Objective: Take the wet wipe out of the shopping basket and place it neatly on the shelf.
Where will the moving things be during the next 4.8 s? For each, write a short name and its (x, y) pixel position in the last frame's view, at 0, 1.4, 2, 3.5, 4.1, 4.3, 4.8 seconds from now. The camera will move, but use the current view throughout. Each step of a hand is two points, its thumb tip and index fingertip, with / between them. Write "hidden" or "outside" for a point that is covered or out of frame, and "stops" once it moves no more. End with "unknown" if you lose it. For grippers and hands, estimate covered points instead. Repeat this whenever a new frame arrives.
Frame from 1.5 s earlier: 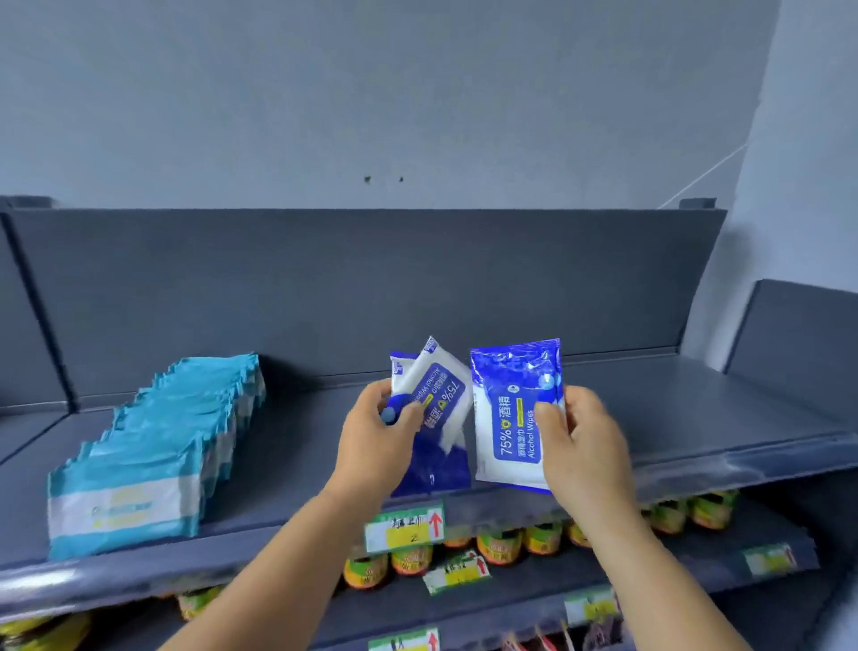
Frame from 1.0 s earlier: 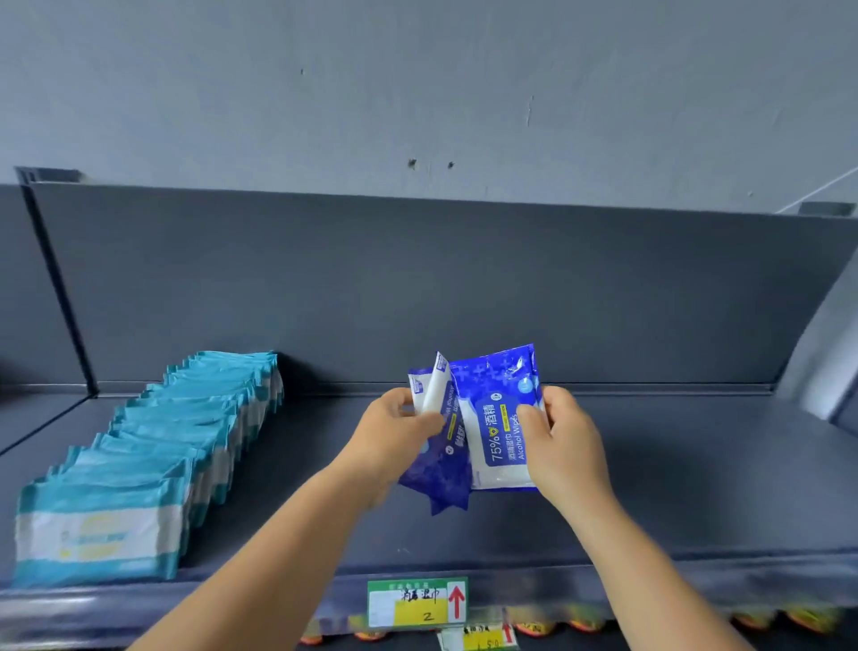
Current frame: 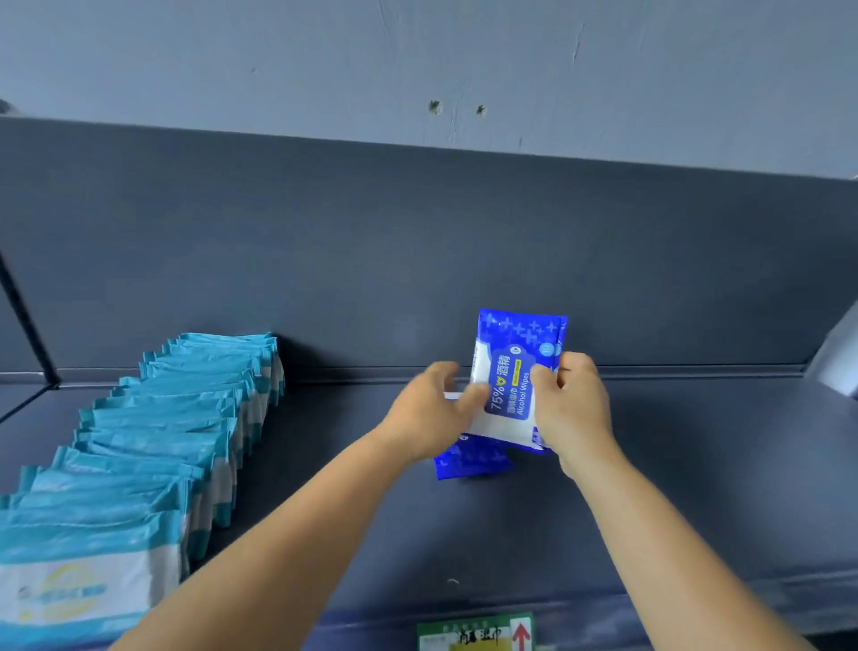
blue alcohol wipe pack: (516, 378) (465, 437) (468, 474) (454, 379) (464, 387) (465, 412) (465, 412)
bunch of blue alcohol wipe packs: (469, 450) (440, 381) (453, 397) (449, 340) (454, 352) stops
left hand: (481, 379)/(459, 366) (455, 434)/(436, 392) (437, 406)/(427, 398) (434, 364)/(426, 329) (430, 385)/(444, 335) (466, 408)/(468, 363) (628, 635)/(611, 542)
right hand: (540, 364)/(542, 369) (469, 422)/(456, 374) (479, 454)/(515, 395) (477, 376)/(495, 354) (491, 417)/(505, 384) (517, 436)/(535, 385) (641, 649)/(672, 552)

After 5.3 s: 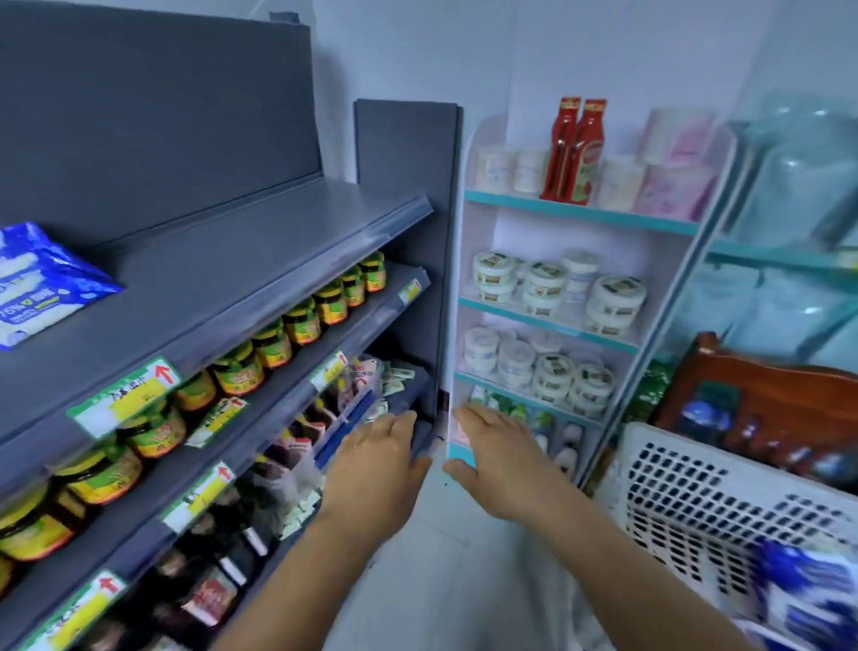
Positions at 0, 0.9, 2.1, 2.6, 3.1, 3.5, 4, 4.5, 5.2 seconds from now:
bunch of blue alcohol wipe packs: hidden hidden (801, 635) (705, 593) (704, 597) (712, 589) (713, 545) (672, 431) (373, 322)
blue alcohol wipe pack: hidden (835, 580) (835, 580) (767, 573) (750, 590) (799, 592) (792, 572) (756, 444) (417, 336)
left hand: (432, 445)/(416, 397) (855, 581)/(824, 528) (792, 617)/(786, 602) (693, 564)/(680, 552) (703, 579)/(692, 561) (704, 574)/(693, 556) (713, 541)/(699, 528) (692, 444)/(680, 427) (443, 354)/(385, 329)
right hand: (443, 452)/(450, 400) (857, 594)/outside (836, 639)/(818, 606) (780, 603)/(777, 582) (762, 594)/(773, 588) (820, 625)/(805, 598) (817, 575)/(812, 567) (778, 441)/(778, 440) (417, 326)/(423, 334)

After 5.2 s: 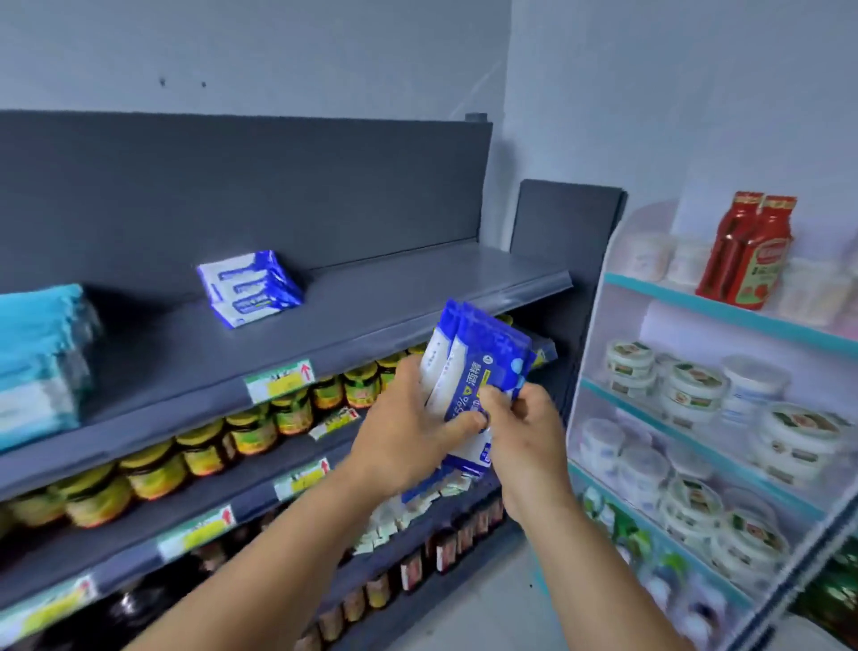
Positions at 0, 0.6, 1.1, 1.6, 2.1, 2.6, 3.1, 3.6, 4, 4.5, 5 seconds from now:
bunch of blue alcohol wipe packs: (449, 369) (287, 291) (263, 304) (253, 294) (246, 280) (243, 279) (242, 288) (242, 288) hidden hidden hidden
blue alcohol wipe pack: (483, 392) (289, 316) (273, 320) (271, 307) (256, 299) (260, 304) (276, 308) (276, 308) (276, 308) hidden hidden
left hand: (491, 413)/(447, 376) (253, 323)/(256, 279) (261, 317)/(240, 276) (260, 314)/(219, 298) (244, 308)/(206, 273) (252, 303)/(238, 268) (263, 307)/(259, 267) (364, 364)/(363, 323) (505, 495)/(512, 439) outside outside
right hand: (482, 383)/(487, 392) (281, 316)/(318, 237) (284, 315)/(286, 294) (281, 299)/(285, 282) (261, 293)/(267, 275) (259, 297)/(259, 260) (287, 294)/(298, 260) (375, 368)/(398, 327) (523, 512)/(562, 467) outside outside

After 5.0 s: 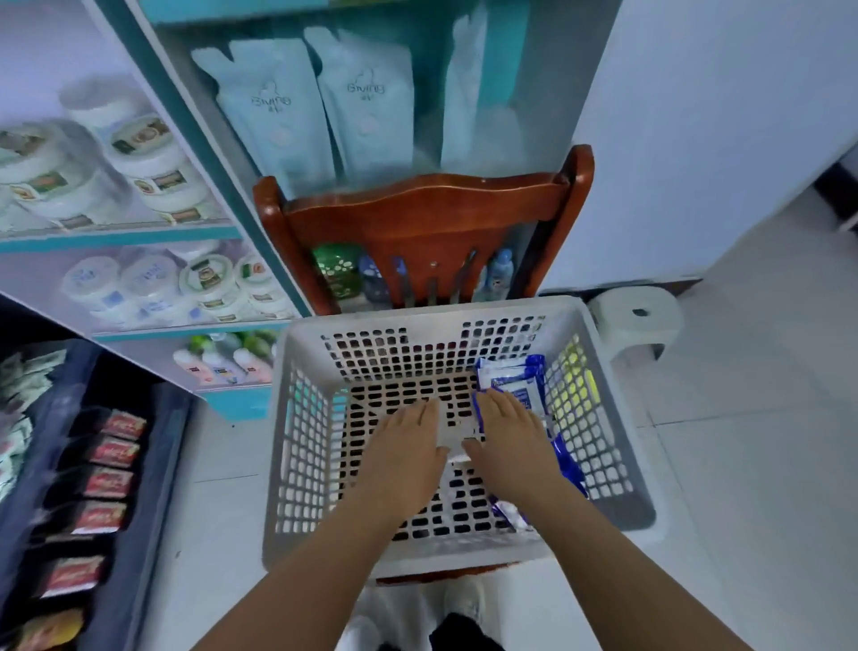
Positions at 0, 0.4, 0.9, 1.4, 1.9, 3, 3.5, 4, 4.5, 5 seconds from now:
bunch of blue alcohol wipe packs: hidden (487, 439) (488, 445) (451, 402) (445, 402) (496, 375) (442, 383) (237, 382) outside hidden
blue alcohol wipe pack: (516, 400) (516, 400) (516, 400) (516, 400) (498, 410) (525, 395) (483, 379) (334, 346) outside hidden
left hand: (449, 432)/(437, 382) (471, 425)/(467, 390) (464, 448)/(480, 432) (430, 405)/(439, 398) (424, 407)/(430, 400) (482, 378)/(482, 374) (439, 391)/(433, 396) (240, 378)/(224, 370) outside unknown
right hand: (460, 432)/(478, 383) (506, 436)/(510, 395) (517, 447)/(508, 446) (509, 417)/(492, 366) (506, 408)/(502, 382) (529, 405)/(536, 394) (487, 385)/(491, 373) (337, 347)/(343, 321) outside unknown

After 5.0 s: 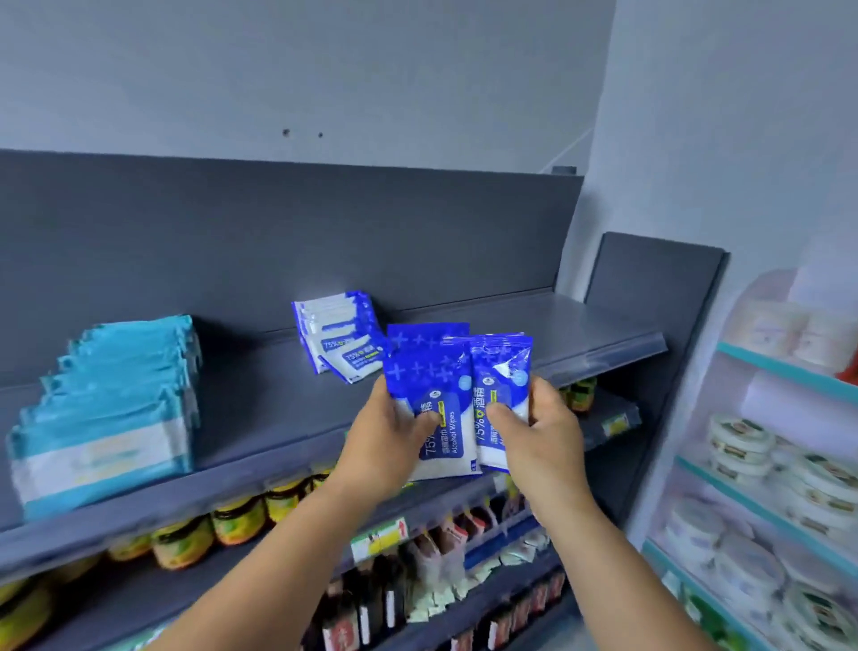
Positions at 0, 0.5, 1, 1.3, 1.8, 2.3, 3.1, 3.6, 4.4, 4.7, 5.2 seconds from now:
bunch of blue alcohol wipe packs: (432, 405) (362, 318) (363, 322) (372, 338) (351, 332) (350, 334) (346, 353) (346, 353) hidden hidden hidden
blue alcohol wipe pack: (500, 399) (418, 320) (378, 345) (371, 367) (360, 364) (362, 369) (360, 381) (360, 381) hidden hidden hidden
left hand: (432, 412)/(422, 386) (354, 311)/(348, 322) (375, 340)/(359, 322) (372, 354)/(360, 335) (362, 372)/(327, 329) (360, 377)/(335, 330) (415, 388)/(410, 345) (588, 544)/(588, 480) outside outside outside
right hand: (491, 406)/(493, 387) (421, 319)/(423, 314) (382, 332)/(413, 295) (385, 359)/(391, 331) (369, 362)/(371, 338) (364, 363)/(361, 320) (413, 389)/(428, 342) (598, 551)/(624, 492) outside outside outside

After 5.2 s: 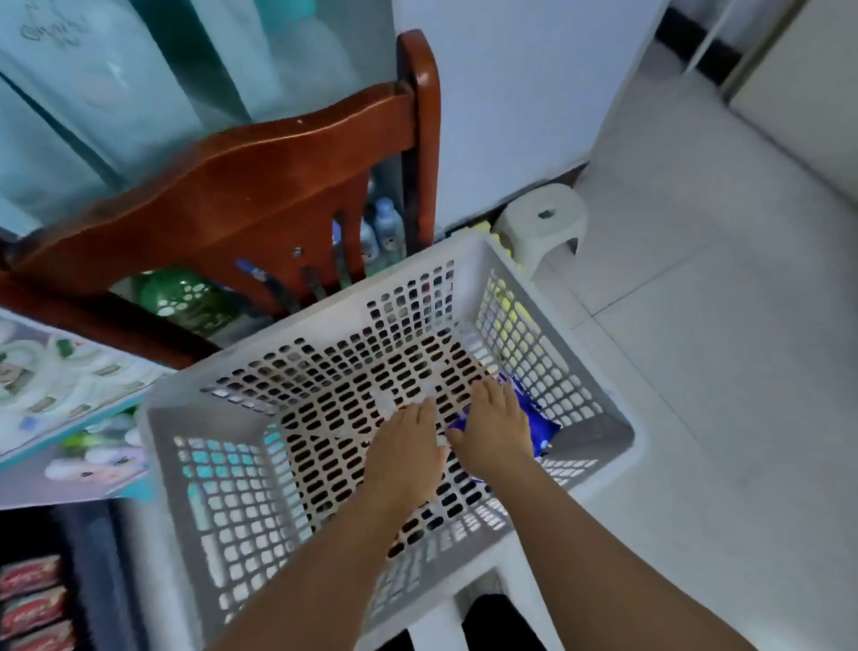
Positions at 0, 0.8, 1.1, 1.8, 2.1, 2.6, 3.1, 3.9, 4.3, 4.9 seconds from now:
bunch of blue alcohol wipe packs: hidden (406, 369) (406, 369) (366, 394) (351, 421) (332, 417) (285, 411) hidden hidden hidden
bunch of blue and white wipe packs: (530, 423) (455, 383) (446, 368) (425, 375) (414, 380) (401, 389) (382, 395) outside hidden hidden
left hand: (447, 434)/(429, 381) (414, 411)/(410, 371) (419, 412)/(413, 377) (400, 418)/(372, 380) (370, 425)/(366, 424) (365, 440)/(347, 420) (326, 415)/(323, 412) outside unknown
right hand: (450, 424)/(480, 372) (437, 381)/(456, 356) (454, 383)/(472, 371) (427, 412)/(431, 393) (415, 414)/(432, 389) (398, 412)/(423, 391) (398, 403)/(403, 394) outside unknown

